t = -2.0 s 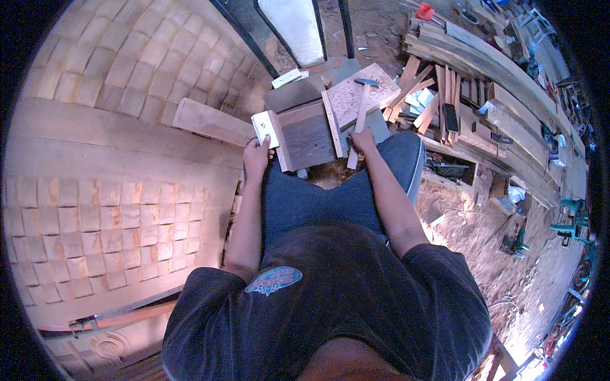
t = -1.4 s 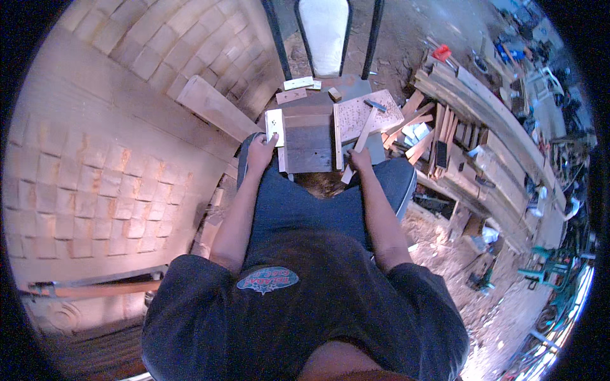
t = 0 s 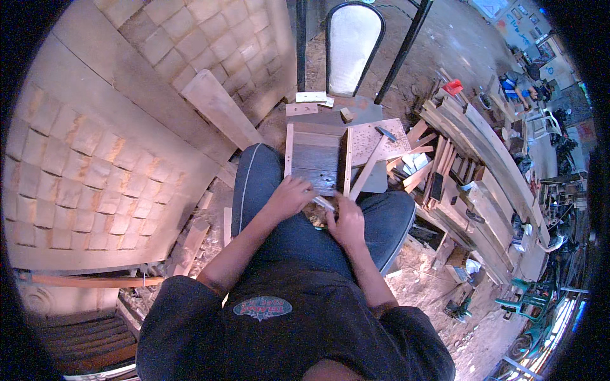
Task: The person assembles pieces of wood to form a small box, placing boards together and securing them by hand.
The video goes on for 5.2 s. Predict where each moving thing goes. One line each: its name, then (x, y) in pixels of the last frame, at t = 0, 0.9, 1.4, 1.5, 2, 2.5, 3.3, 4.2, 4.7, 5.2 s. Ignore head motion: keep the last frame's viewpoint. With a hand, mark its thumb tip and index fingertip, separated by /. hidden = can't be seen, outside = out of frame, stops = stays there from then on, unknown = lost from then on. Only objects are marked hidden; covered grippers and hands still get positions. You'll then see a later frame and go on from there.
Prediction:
small white wooden block with holes: (323, 203) (324, 190) (323, 190) (322, 192) (326, 191) (323, 191) (326, 189) (322, 190) (343, 189) (367, 107)
left hand: (310, 200)/(314, 193) (299, 191)/(295, 166) (298, 193)/(295, 171) (298, 193)/(296, 171) (299, 193)/(299, 172) (302, 195)/(302, 172) (303, 194)/(301, 172) (301, 196)/(299, 172) (286, 133)/(276, 127) (289, 131)/(282, 129)
right hand: (330, 209)/(338, 198) (324, 205)/(328, 205) (323, 203)/(328, 202) (323, 208)/(329, 207) (326, 205)/(333, 205) (326, 208)/(331, 201) (328, 204)/(332, 202) (324, 204)/(331, 207) (335, 196)/(338, 192) (368, 116)/(373, 116)

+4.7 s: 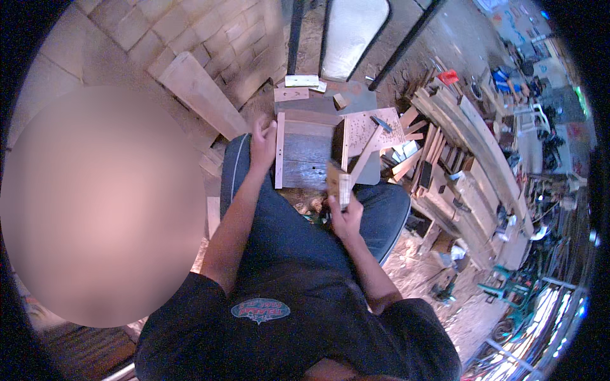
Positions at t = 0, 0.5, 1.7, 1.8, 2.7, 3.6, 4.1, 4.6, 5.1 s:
small white wooden block with holes: (338, 185) (359, 93) (349, 97) stops
dark rectangular wooden board: (307, 105) (307, 105) (303, 98) (307, 95) (310, 109) (303, 97) (267, 72) (284, 74) (281, 77)
left hand: (276, 122)/(264, 114) (278, 119)/(270, 116) (290, 123)/(279, 117) (291, 123)/(277, 118) (276, 111)/(275, 115) (278, 98)/(270, 92) (272, 96)/(264, 100) (287, 94)/(275, 99) (281, 94)/(266, 96)
right hand: (330, 194)/(333, 189) (362, 103)/(367, 103) (336, 100)/(335, 91) (341, 98)/(343, 90) (340, 114)/(342, 105) (339, 94)/(334, 86) (331, 81)/(340, 57) (343, 176)/(349, 167) (338, 174)/(341, 172)

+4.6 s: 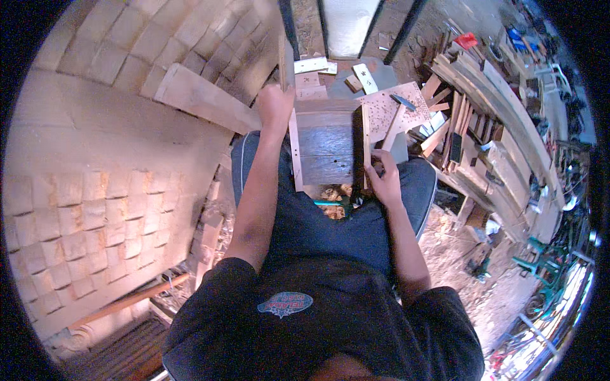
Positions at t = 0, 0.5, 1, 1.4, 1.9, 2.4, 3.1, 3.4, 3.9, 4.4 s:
dark rectangular wooden board: (286, 65) (284, 67) (284, 69) (283, 70) (282, 71) (284, 71) (284, 70) (283, 69) (284, 69) (275, 72)
left hand: (293, 85)/(282, 93) (288, 86)/(272, 90) (286, 90)/(273, 93) (287, 93)/(274, 97) (288, 91)/(275, 97) (289, 91)/(276, 95) (288, 91)/(275, 95) (288, 91)/(275, 95) (288, 91)/(275, 96) (280, 88)/(269, 94)
right hand: (367, 166)/(373, 155) (362, 166)/(366, 161) (360, 165)/(363, 165) (361, 166)/(363, 166) (361, 165)/(363, 165) (361, 163)/(362, 167) (359, 163)/(361, 165) (359, 163)/(361, 166) (358, 164)/(362, 164) (351, 170)/(364, 155)

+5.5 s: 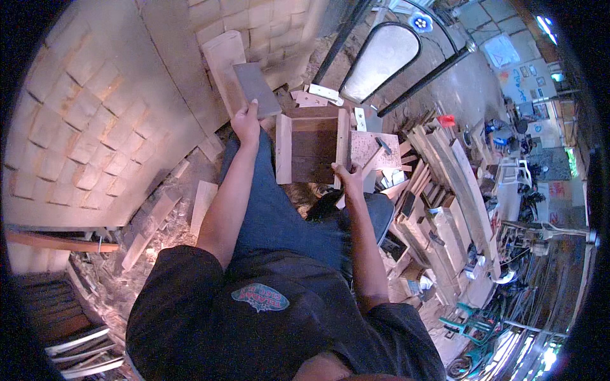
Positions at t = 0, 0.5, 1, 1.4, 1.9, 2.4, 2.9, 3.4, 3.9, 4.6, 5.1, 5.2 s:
partly assembled dark wooden box: (313, 148) (261, 163) (243, 189) (252, 193) (252, 193) (252, 193) (252, 193) (252, 193) (256, 192) (274, 188) (336, 150) (338, 145)
dark rectangular wooden board: (256, 90) (160, 113) (189, 121) (206, 121) (216, 119) (218, 118) (226, 113) (229, 115) (232, 112) (233, 109) (293, 81) (292, 84)
left hand: (255, 101)/(259, 108) (159, 131)/(172, 126) (180, 143)/(182, 150) (193, 145)/(195, 154) (200, 144)/(203, 148) (203, 141)/(204, 146) (209, 135)/(212, 139) (211, 135)/(214, 138) (214, 135)/(214, 136) (210, 136)/(217, 138) (272, 98)/(278, 100) (271, 99)/(275, 102)
right hand: (336, 164)/(343, 163) (297, 210)/(318, 175) (283, 236)/(277, 220) (270, 202)/(282, 163) (263, 198)/(280, 149) (256, 196)/(265, 152) (267, 173)/(280, 141) (267, 172)/(279, 142) (264, 170)/(272, 142) (311, 195)/(298, 193) (358, 171)/(353, 162) (358, 164)/(355, 154)

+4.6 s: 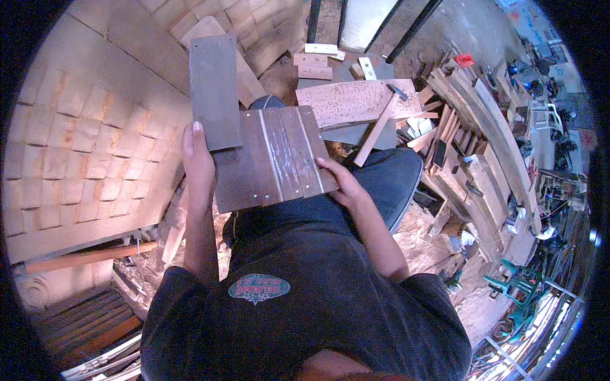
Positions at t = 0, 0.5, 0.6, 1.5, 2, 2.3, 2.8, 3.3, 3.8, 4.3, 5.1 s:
hammer with wooden handle: (377, 127) (377, 127) (377, 127) (377, 127) (377, 127) (377, 127) (391, 120) (357, 104) (365, 92) (365, 115) (360, 116)
partly assembled dark wooden box: (274, 158) (337, 106) (340, 101) (333, 94) (331, 101) stops
dark rectangular wooden board: (215, 91) (271, 47) (273, 50) (283, 74) (288, 88) (286, 91) (293, 99) (306, 105) stops
left hand: (198, 123)/(208, 122) (252, 69)/(262, 70) (253, 71)/(262, 72) (270, 88)/(277, 89) (277, 99)/(283, 100) (274, 102)/(278, 108) (283, 111)/(285, 119) (303, 119)/(291, 126) (311, 113)/(303, 121) stops
right hand: (319, 159)/(309, 159) (370, 126)/(364, 117) (369, 118)/(366, 108) (363, 102)/(357, 98) (360, 102)/(359, 99) (367, 104)/(373, 104) (385, 121)/(391, 121) (352, 107)/(362, 104) (361, 92)/(370, 101) (362, 116)/(371, 115) (356, 117)/(365, 122)

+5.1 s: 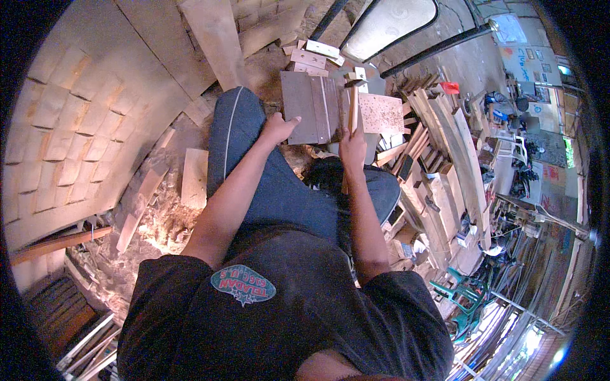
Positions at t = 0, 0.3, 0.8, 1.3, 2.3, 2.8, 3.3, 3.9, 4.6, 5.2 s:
hammer with wooden handle: (351, 129) (349, 123) (361, 105) (368, 106) (353, 114) (369, 150) (383, 162) (383, 169) (380, 165) (369, 165)
dark rectangular wooden board: (298, 108) (298, 108) (298, 106) (297, 108) (297, 109) (293, 107) (272, 102) (249, 112) (264, 117) (246, 113)
left hand: (300, 118)/(288, 121) (300, 118)/(288, 122) (299, 118)/(286, 122) (298, 119)/(286, 123) (300, 120)/(285, 126) (290, 119)/(278, 118) (261, 110)/(254, 110) (230, 127)/(238, 123) (258, 121)/(257, 118) (236, 125)/(245, 120)
right hand: (344, 128)/(351, 133) (343, 123)/(350, 129) (353, 106)/(359, 112) (361, 107)/(365, 111) (345, 121)/(350, 127) (364, 144)/(360, 144) (383, 151)/(381, 151) (380, 153)/(378, 155) (371, 149)/(366, 147) (368, 150)/(359, 143)

